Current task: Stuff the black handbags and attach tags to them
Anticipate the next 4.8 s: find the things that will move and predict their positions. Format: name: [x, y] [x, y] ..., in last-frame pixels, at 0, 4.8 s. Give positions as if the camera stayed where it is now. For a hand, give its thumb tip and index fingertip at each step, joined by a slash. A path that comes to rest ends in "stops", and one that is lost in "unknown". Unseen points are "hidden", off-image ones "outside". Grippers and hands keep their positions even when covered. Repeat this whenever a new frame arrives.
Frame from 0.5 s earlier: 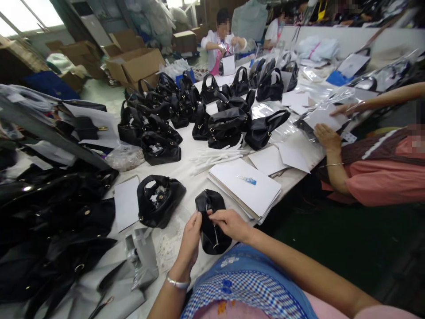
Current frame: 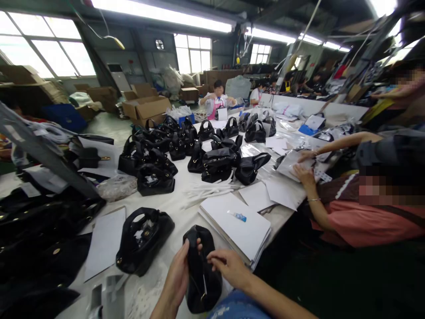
right hand: [212, 259]/[205, 260] [185, 131]/[188, 131]

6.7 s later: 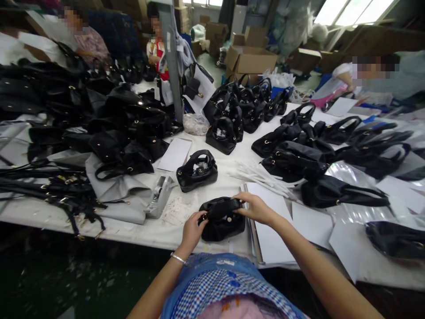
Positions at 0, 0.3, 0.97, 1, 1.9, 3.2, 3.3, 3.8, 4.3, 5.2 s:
white hang tag with string: hidden hidden hidden hidden hidden hidden hidden [183, 214] [196, 236] [206, 237]
left hand: [206, 220]/[207, 213] [205, 220]/[206, 214] [205, 220]/[207, 215] [205, 220]/[207, 215] [176, 208]/[175, 208] [184, 206]/[182, 207] [183, 206]/[182, 208] [181, 208]/[182, 212] [195, 225]/[198, 229] [202, 213]/[205, 211]
right hand: [237, 210]/[231, 200] [240, 218]/[239, 219] [230, 220]/[234, 226] [230, 220]/[233, 226] [202, 241]/[200, 246] [186, 226]/[184, 220] [187, 227]/[184, 223] [186, 215]/[185, 210] [201, 221]/[201, 217] [210, 223]/[210, 222]

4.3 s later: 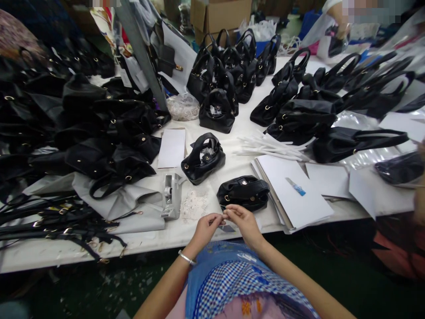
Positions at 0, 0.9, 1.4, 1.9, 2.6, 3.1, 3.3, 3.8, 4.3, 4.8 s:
white hang tag with string: [227, 227] [239, 225] hidden hidden hidden [243, 239] [244, 240] [244, 240] [241, 218] [240, 217]
left hand: [222, 216]/[225, 218] [225, 202]/[227, 199] [225, 204]/[228, 203] [229, 205]/[229, 197] [222, 205]/[225, 206] [230, 209]/[230, 208] [233, 212]/[233, 208] [235, 215]/[236, 214] [237, 216]/[238, 217] [237, 215]/[238, 217]
right hand: [229, 211]/[227, 207] [239, 210]/[238, 209] [230, 213]/[231, 207] [230, 207]/[232, 206] [231, 222]/[228, 216] [238, 226]/[233, 218] [242, 225]/[240, 221] [240, 225]/[236, 223] [246, 216]/[242, 214] [243, 216]/[240, 213]

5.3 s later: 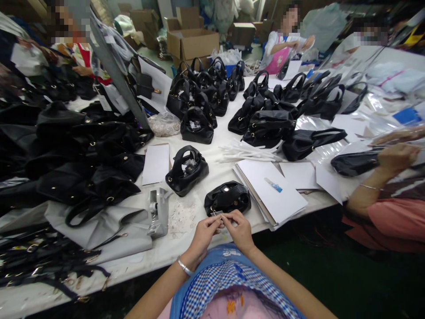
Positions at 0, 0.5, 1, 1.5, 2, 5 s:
black handbag: [227, 199] [231, 199] [236, 203] [239, 206] [235, 206] [227, 203]
white hang tag with string: [221, 221] [223, 213] [243, 203] [237, 200] hidden hidden
left hand: [222, 220]/[225, 216] [222, 218]/[223, 220] [218, 199]/[220, 194] [231, 194]/[233, 197] [232, 203]/[229, 202] unknown
right hand: [224, 217]/[222, 216] [222, 220]/[220, 210] [245, 207]/[240, 202] [239, 201]/[233, 199] [236, 200]/[229, 199] [231, 204]/[227, 202]

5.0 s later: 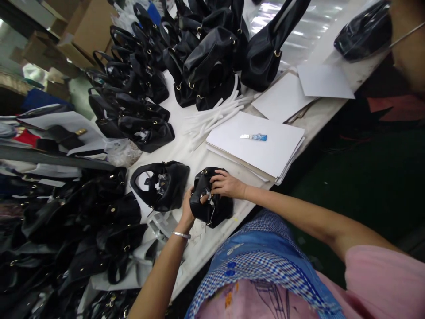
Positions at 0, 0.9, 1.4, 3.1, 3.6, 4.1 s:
black handbag: [211, 197] [212, 194] [211, 194] [213, 200] [206, 205] [204, 207]
right hand: [215, 195]/[211, 195] [211, 190]/[207, 193] [209, 191]/[206, 192] [219, 180]/[218, 171] [229, 168]/[225, 164] [207, 134]/[209, 129]

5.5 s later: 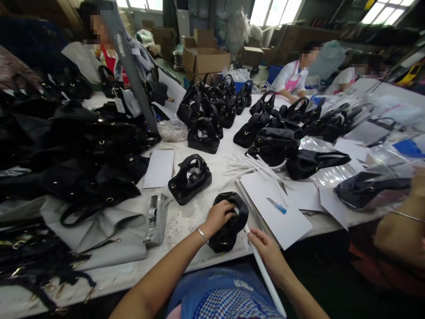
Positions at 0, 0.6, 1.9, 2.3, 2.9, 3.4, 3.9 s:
black handbag: [228, 222] [226, 222] [222, 216] [230, 207] [238, 217] [254, 220] [256, 221]
white foam strip: [264, 270] [234, 214] [229, 213] hidden hidden hidden hidden
left hand: [234, 213]/[238, 207] [229, 208]/[233, 204] [224, 215]/[230, 216] [240, 219]/[240, 211] unknown
right hand: [250, 234]/[244, 230] [236, 212]/[235, 209] [237, 222]/[230, 214] [242, 217]/[236, 212] [247, 213]/[240, 210] [263, 221]/[257, 217] [265, 229]/[257, 225]

